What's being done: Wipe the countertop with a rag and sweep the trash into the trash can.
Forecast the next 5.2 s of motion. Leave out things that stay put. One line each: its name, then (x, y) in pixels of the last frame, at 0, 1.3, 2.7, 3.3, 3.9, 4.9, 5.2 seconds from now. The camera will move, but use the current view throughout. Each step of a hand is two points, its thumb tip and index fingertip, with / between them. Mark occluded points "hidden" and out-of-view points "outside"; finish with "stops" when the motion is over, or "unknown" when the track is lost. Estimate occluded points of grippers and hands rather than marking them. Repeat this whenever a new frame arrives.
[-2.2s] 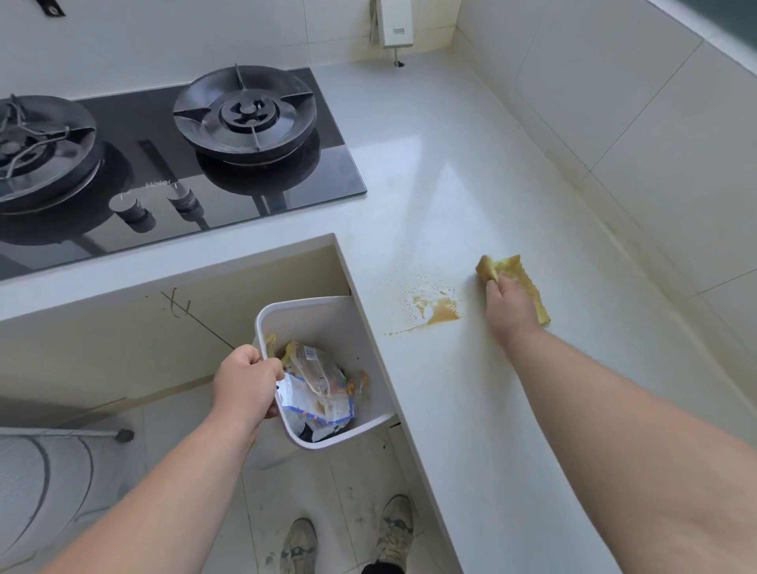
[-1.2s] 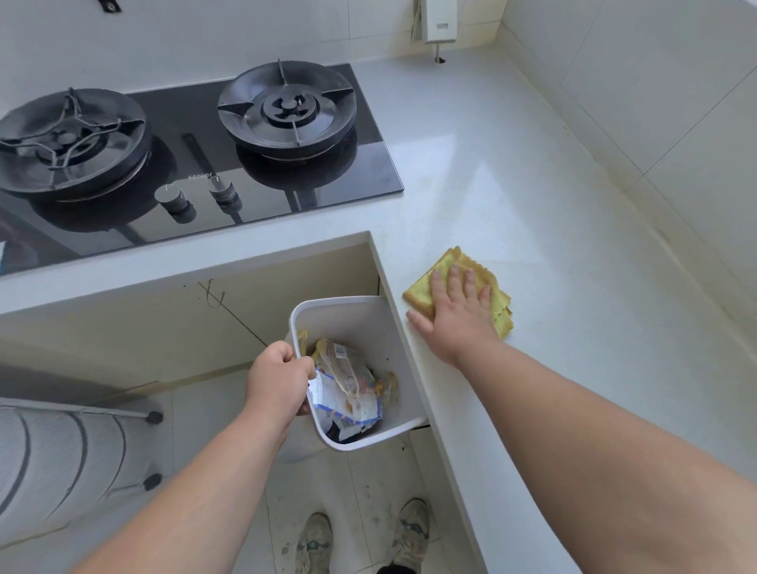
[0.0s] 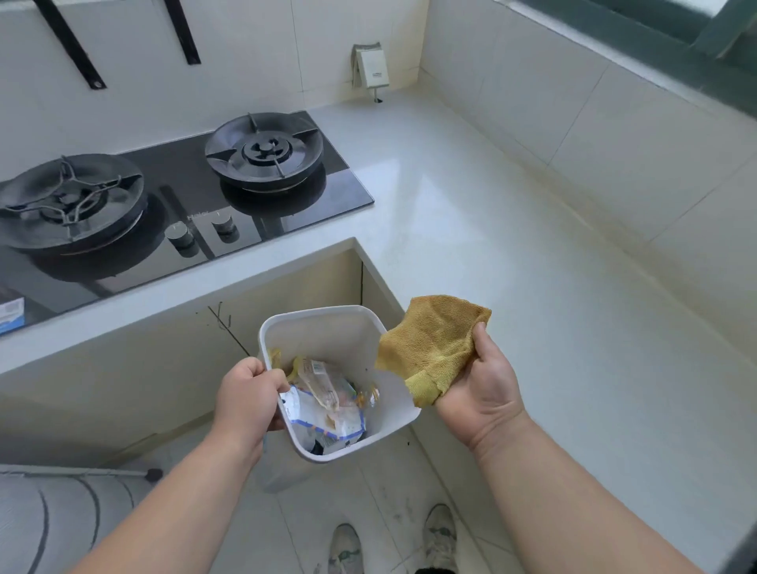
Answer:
white plastic trash can: (336, 382) outside hidden hidden hidden hidden hidden
yellow rag: (432, 343) outside hidden hidden hidden hidden hidden
left hand: (281, 392)/(269, 381) outside unknown

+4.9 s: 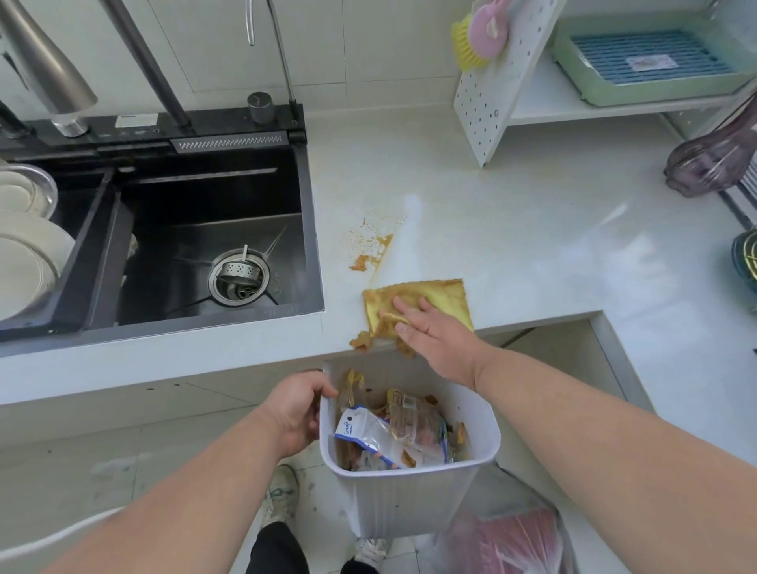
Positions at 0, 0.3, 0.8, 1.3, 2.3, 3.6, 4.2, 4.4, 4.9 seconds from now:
white plastic trash can: (408, 432) (404, 433) (399, 427) (397, 427) (392, 433) (389, 432) (364, 443) (347, 451) (225, 510)
yellow rag: (416, 305) (411, 341) (502, 246) (459, 207) (355, 329) (393, 281) (393, 323) (374, 328) (257, 387)
left hand: (330, 399)/(319, 395) (331, 401)/(319, 396) (321, 403)/(312, 397) (316, 404)/(304, 396) (314, 399)/(306, 396) (313, 401)/(302, 396) (286, 428)/(278, 418) (269, 445)/(262, 431) (123, 559)/(133, 527)
right hand: (399, 325)/(397, 329) (420, 332)/(398, 349) (534, 211)/(517, 209) (433, 210)/(440, 203) (360, 343)/(359, 353) (372, 304)/(363, 297) (427, 297)/(389, 292) (413, 298)/(373, 290) (291, 351)/(251, 343)

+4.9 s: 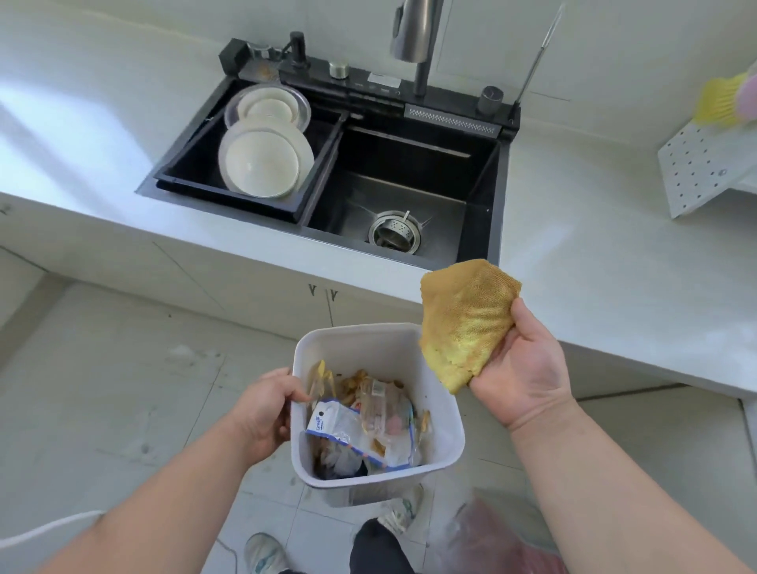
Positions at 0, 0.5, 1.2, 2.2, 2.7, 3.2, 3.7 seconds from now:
white plastic trash can: (376, 407) (88, 435) outside outside outside outside outside
yellow rag: (466, 320) (206, 338) outside outside hidden hidden hidden
left hand: (300, 405)/(308, 387) outside outside outside outside outside outside
right hand: (511, 302)/(474, 284) (259, 307)/(216, 292) outside outside outside outside outside/(8, 276)

